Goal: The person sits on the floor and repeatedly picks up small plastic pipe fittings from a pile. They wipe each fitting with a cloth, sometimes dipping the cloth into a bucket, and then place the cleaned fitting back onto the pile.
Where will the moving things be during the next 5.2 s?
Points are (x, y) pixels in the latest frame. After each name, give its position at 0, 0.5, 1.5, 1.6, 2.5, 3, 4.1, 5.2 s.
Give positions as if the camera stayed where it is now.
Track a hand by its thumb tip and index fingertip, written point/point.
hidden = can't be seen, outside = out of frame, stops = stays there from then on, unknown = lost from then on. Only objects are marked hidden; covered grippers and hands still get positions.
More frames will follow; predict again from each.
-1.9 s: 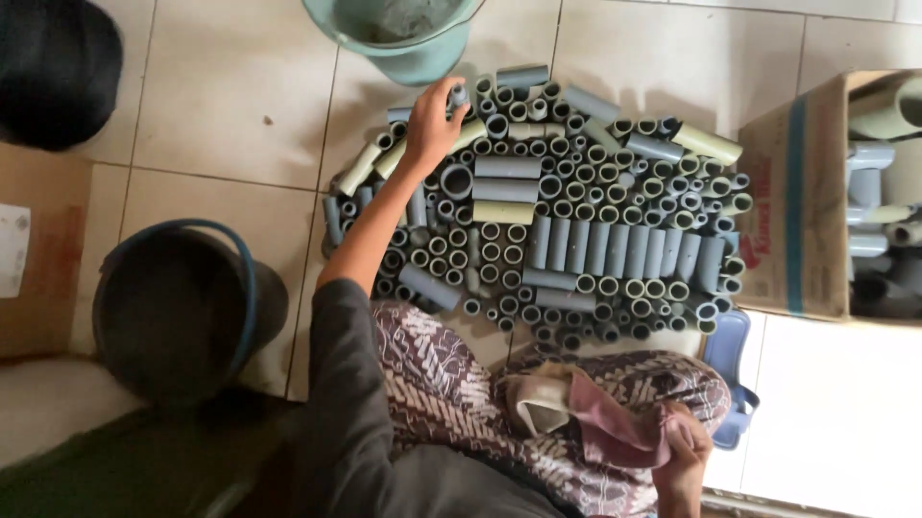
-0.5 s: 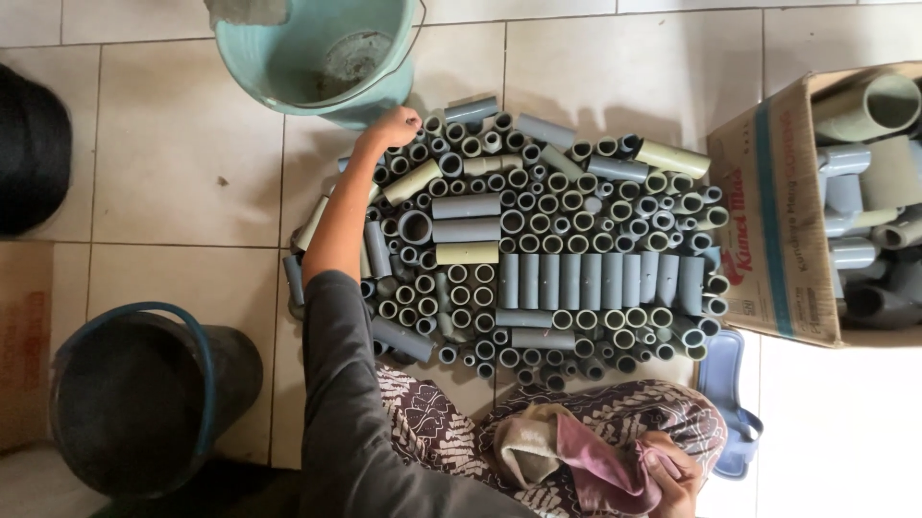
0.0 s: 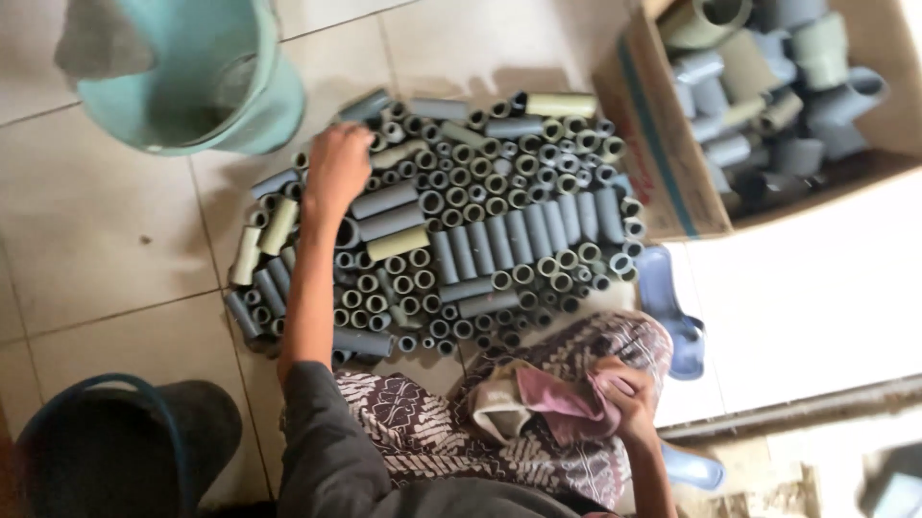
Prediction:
gray elbow pipe fitting: hidden (665, 85) (726, 103) (680, 182) (465, 456) (465, 477) (474, 446) (450, 462)
pink and cream cloth: (550, 401) (559, 405) (561, 412) (549, 409) outside outside (499, 513) (500, 489)
left hand: (358, 143)/(364, 152) (680, 85)/(674, 79) (731, 132)/(728, 71) (675, 218)/(670, 162) (459, 467)/(455, 425) (454, 499)/(438, 447) (495, 449)/(466, 407) (481, 474)/(457, 430)
right hand: (598, 381)/(596, 388) (603, 380)/(597, 378) (610, 381)/(606, 379) (600, 380)/(599, 369) outside/(487, 514) (494, 498)/(502, 498) (499, 481)/(491, 494) (495, 470)/(491, 461)

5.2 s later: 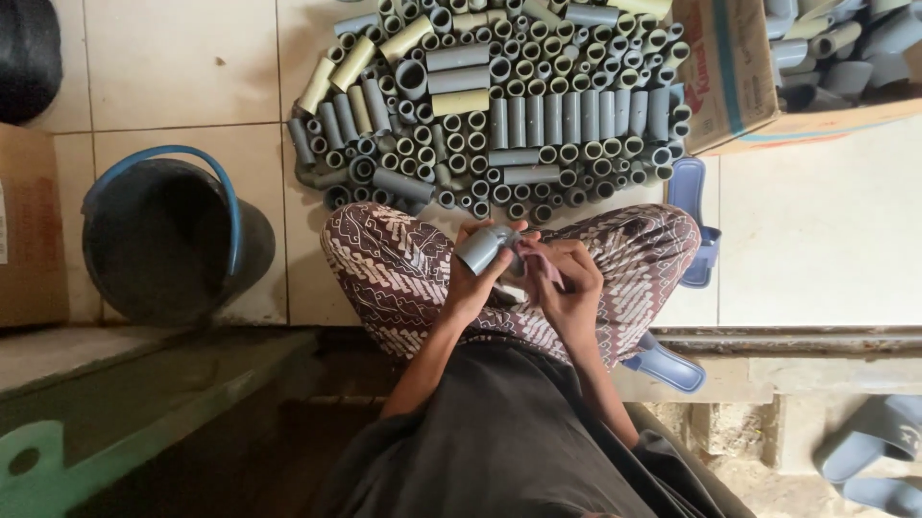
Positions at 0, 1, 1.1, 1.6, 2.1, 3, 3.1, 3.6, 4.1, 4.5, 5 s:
gray elbow pipe fitting: (490, 246) (506, 245) (511, 243) (497, 239) (511, 237) (500, 219) (498, 220) (497, 223) (495, 232) (499, 253) (505, 273)
pink and cream cloth: (530, 273) (534, 282) (531, 286) (523, 276) (527, 279) (516, 283) (514, 282) (516, 284) (530, 269) (532, 282) (536, 304)
left hand: (519, 253)/(501, 224) (510, 265)/(491, 218) (513, 263)/(490, 209) (504, 262)/(481, 231) (499, 259)/(486, 235) (497, 250)/(479, 213) (496, 252)/(482, 215) (492, 256)/(474, 215) (497, 254)/(479, 222) (508, 267)/(493, 231) (509, 288)/(503, 255)
right hand: (529, 258)/(528, 247) (527, 262)/(527, 262) (520, 272)/(523, 264) (512, 262)/(510, 257) (516, 265)/(518, 266) (503, 264)/(502, 256) (502, 265)/(500, 257) (503, 274)/(501, 262) (528, 244)/(527, 241) (528, 257)/(526, 274) (530, 282)/(532, 304)

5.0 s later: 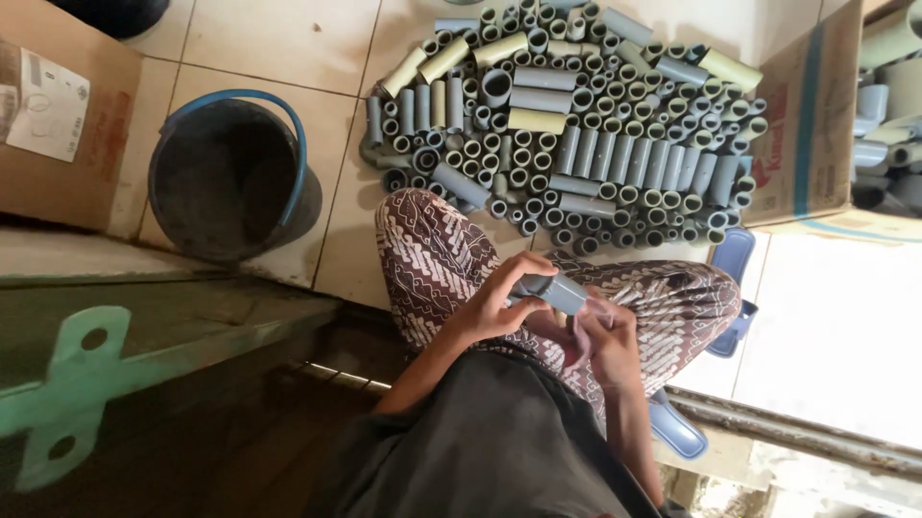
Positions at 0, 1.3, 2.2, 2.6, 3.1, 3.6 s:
gray elbow pipe fitting: (550, 291) (530, 264) (426, 246) (340, 207) (359, 175) (361, 170)
pink and cream cloth: (573, 328) (550, 313) (445, 303) (461, 300) (485, 296) (484, 292)
left hand: (550, 306)/(554, 274) (522, 273)/(526, 245) (410, 259)/(413, 239) (366, 212)/(320, 202) (372, 184)/(345, 170) (374, 184)/(350, 169)
right hand: (572, 306)/(570, 327) (553, 311)/(555, 296) (442, 286)/(434, 280) (455, 278)/(455, 267) (490, 273)/(488, 266) (489, 269)/(490, 257)

